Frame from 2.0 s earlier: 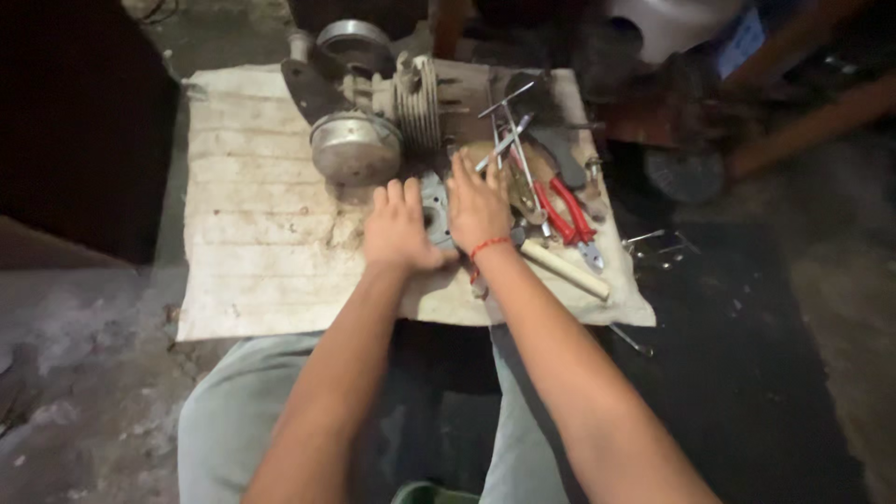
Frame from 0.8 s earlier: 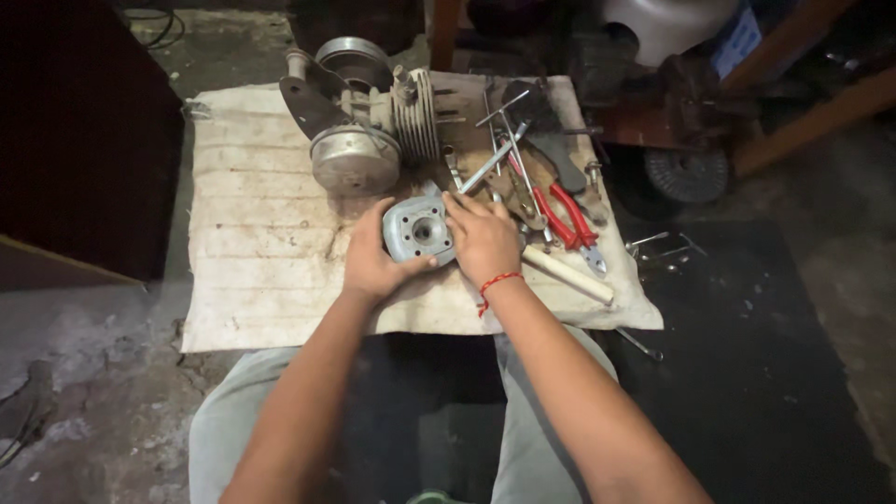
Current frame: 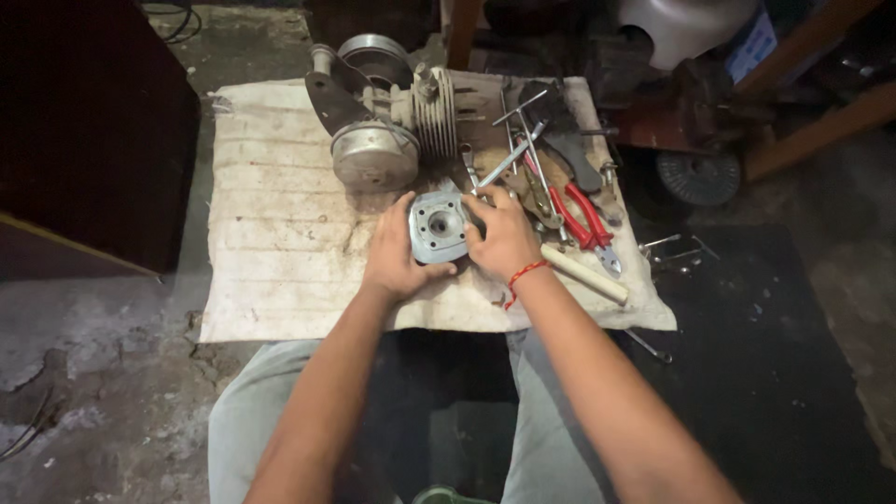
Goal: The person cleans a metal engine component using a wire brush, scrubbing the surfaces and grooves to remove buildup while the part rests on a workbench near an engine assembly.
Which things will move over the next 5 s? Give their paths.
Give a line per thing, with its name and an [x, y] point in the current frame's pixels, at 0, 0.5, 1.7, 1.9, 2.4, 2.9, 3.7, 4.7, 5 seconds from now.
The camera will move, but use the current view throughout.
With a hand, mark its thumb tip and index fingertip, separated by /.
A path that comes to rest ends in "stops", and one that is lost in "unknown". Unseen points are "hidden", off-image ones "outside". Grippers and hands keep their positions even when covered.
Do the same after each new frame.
small piece of sandpaper: hidden hidden hidden hidden hidden hidden hidden [412, 234] [396, 245]
left hand: [451, 272]/[408, 194] [446, 266]/[409, 192] [446, 268]/[410, 193] [447, 261]/[411, 192] [441, 245]/[413, 184] [450, 266]/[412, 191] [442, 254]/[412, 190] [435, 275]/[413, 191] [404, 265]/[402, 208]
right hand: [467, 226]/[462, 196] [443, 228]/[423, 222] [456, 220]/[436, 201] [439, 225]/[421, 217] [420, 227]/[405, 215] [451, 214]/[431, 202] [433, 233]/[414, 221] [441, 211]/[436, 186] [443, 209]/[437, 187]

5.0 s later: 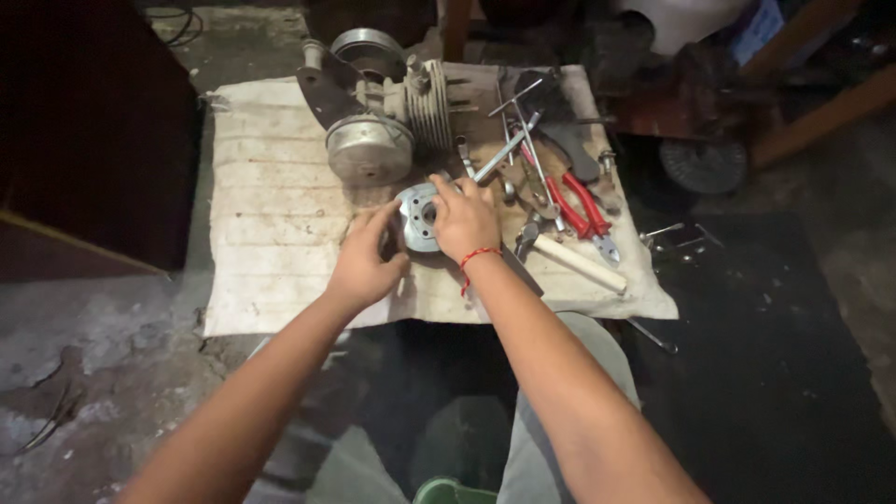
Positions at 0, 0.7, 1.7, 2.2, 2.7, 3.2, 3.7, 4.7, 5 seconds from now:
small piece of sandpaper: [391, 238] [407, 215] [427, 233] [427, 240] [431, 223] [426, 216] [427, 214] [438, 242] [433, 231]
left hand: [399, 257]/[396, 201] [409, 224]/[399, 219] [444, 307]/[413, 213] [440, 313]/[417, 216] [438, 291]/[421, 200] [436, 279]/[415, 187] [440, 282]/[417, 189] [445, 310]/[430, 215] [447, 290]/[424, 197]

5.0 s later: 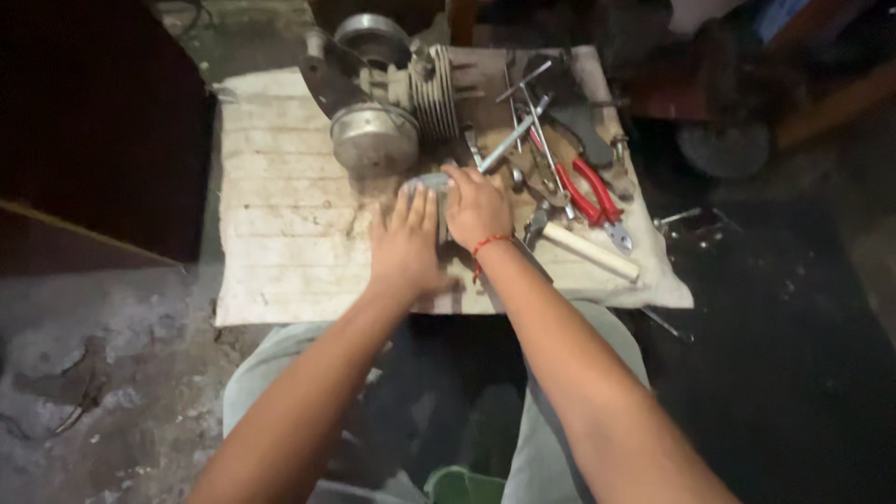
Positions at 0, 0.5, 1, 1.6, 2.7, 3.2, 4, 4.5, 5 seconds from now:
grey metal cylinder head: [434, 199] [439, 208] [439, 207] [442, 211] [428, 203] [442, 210] [448, 222] stops
small piece of sandpaper: [438, 220] [432, 199] [433, 201] [437, 200] [430, 236] [429, 217] [451, 208] [449, 200] [456, 202]
left hand: [453, 279]/[429, 186] [447, 262]/[412, 172] [445, 261]/[424, 171] [441, 258]/[424, 166] [418, 302]/[418, 214] [435, 251]/[426, 185] [442, 202]/[451, 179] [446, 194]/[445, 167] [440, 189]/[424, 177]
right hand: [453, 180]/[443, 168] [452, 184]/[444, 172] [452, 181]/[444, 167] [452, 186]/[445, 171] [450, 184]/[442, 173] [452, 183]/[444, 168] [464, 214]/[449, 177] [465, 217]/[451, 210] [473, 211]/[468, 200]

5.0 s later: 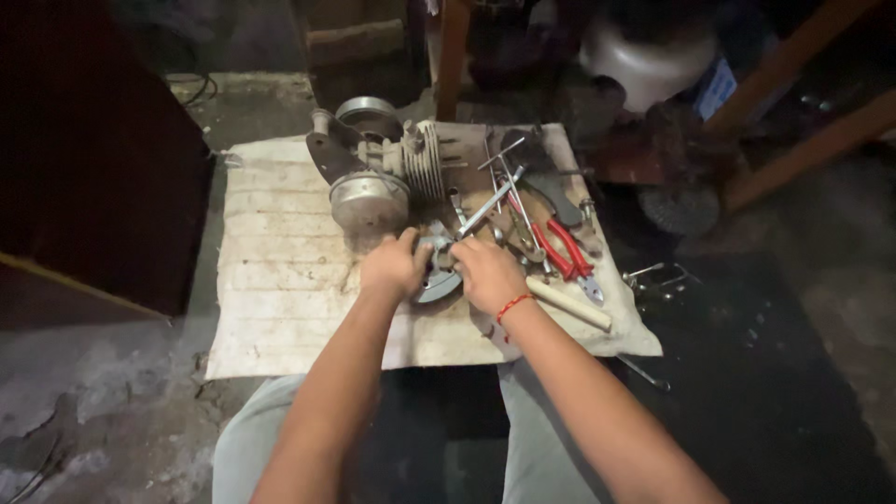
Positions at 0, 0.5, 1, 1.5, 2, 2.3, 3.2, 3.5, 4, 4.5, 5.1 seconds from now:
grey metal cylinder head: [438, 272] [430, 263] [434, 258] [431, 254] [432, 255] [426, 252] [428, 252] [422, 246] [420, 263] stops
small piece of sandpaper: [444, 259] [444, 257] [446, 257] [442, 268] [445, 273] [435, 252] [448, 260] [439, 246] [443, 245] [453, 248] [446, 227]
left hand: [428, 247]/[414, 236] [416, 252]/[403, 235] [418, 247]/[409, 224] [419, 249]/[404, 227] [418, 247]/[404, 225] [418, 253]/[403, 227] [428, 243]/[402, 240] [418, 241]/[395, 239] [397, 254]/[392, 256] [430, 287]/[405, 250] [420, 276]/[394, 239]
right hand: [459, 267]/[455, 257] [439, 258]/[439, 250] [439, 289]/[434, 257] [430, 301]/[432, 264] [437, 307]/[437, 272] [427, 272]/[427, 243] [437, 283]/[434, 255] [431, 268]/[427, 244] [433, 271]/[428, 243] [451, 259]/[450, 247] [448, 233]/[441, 224]

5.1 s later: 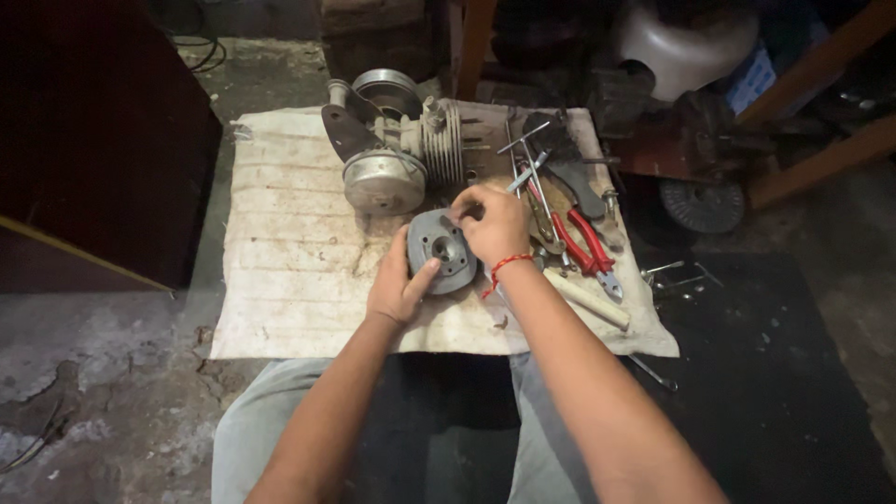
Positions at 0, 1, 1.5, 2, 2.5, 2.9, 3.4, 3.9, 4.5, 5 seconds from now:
small piece of sandpaper: [465, 213] [471, 221] [451, 245] [446, 244] [445, 246] hidden hidden hidden hidden hidden
dark flat scrubbing tool: [574, 179] [574, 179] [574, 179] [574, 179] [574, 179] [574, 179] [574, 179] [566, 169] [517, 216] [451, 241]
left hand: [436, 262]/[409, 222] [435, 261]/[418, 222] [427, 252]/[413, 220] [429, 250]/[415, 220] [429, 252]/[414, 221] [424, 251]/[408, 221] [424, 250]/[410, 221] [426, 250]/[413, 222] [463, 300]/[409, 212] [453, 282]/[406, 211]
right hand: [466, 219]/[459, 209] [489, 222]/[464, 217] [447, 243]/[447, 234] [454, 271]/[448, 249] [461, 273]/[449, 246] [425, 241]/[418, 251] [510, 206]/[500, 190] [569, 197]/[594, 175] [544, 265]/[559, 230] [470, 288]/[471, 235]

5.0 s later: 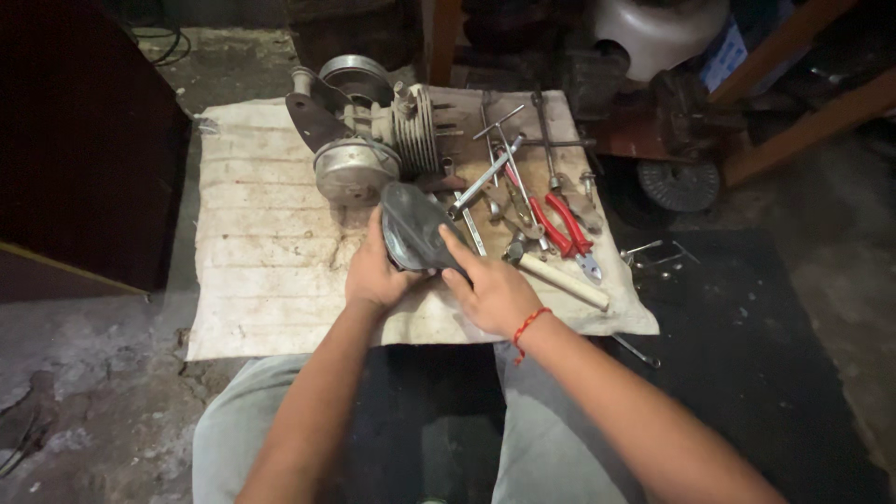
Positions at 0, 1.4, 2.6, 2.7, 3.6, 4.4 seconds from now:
dark flat scrubbing tool: [423, 231] [447, 261] [437, 253] [425, 218] [446, 275] [428, 206]
right hand: [447, 278]/[445, 224] [480, 313]/[466, 260] [443, 308]/[452, 249] [429, 273]/[442, 216] [447, 333]/[458, 272] [429, 258]/[445, 200]

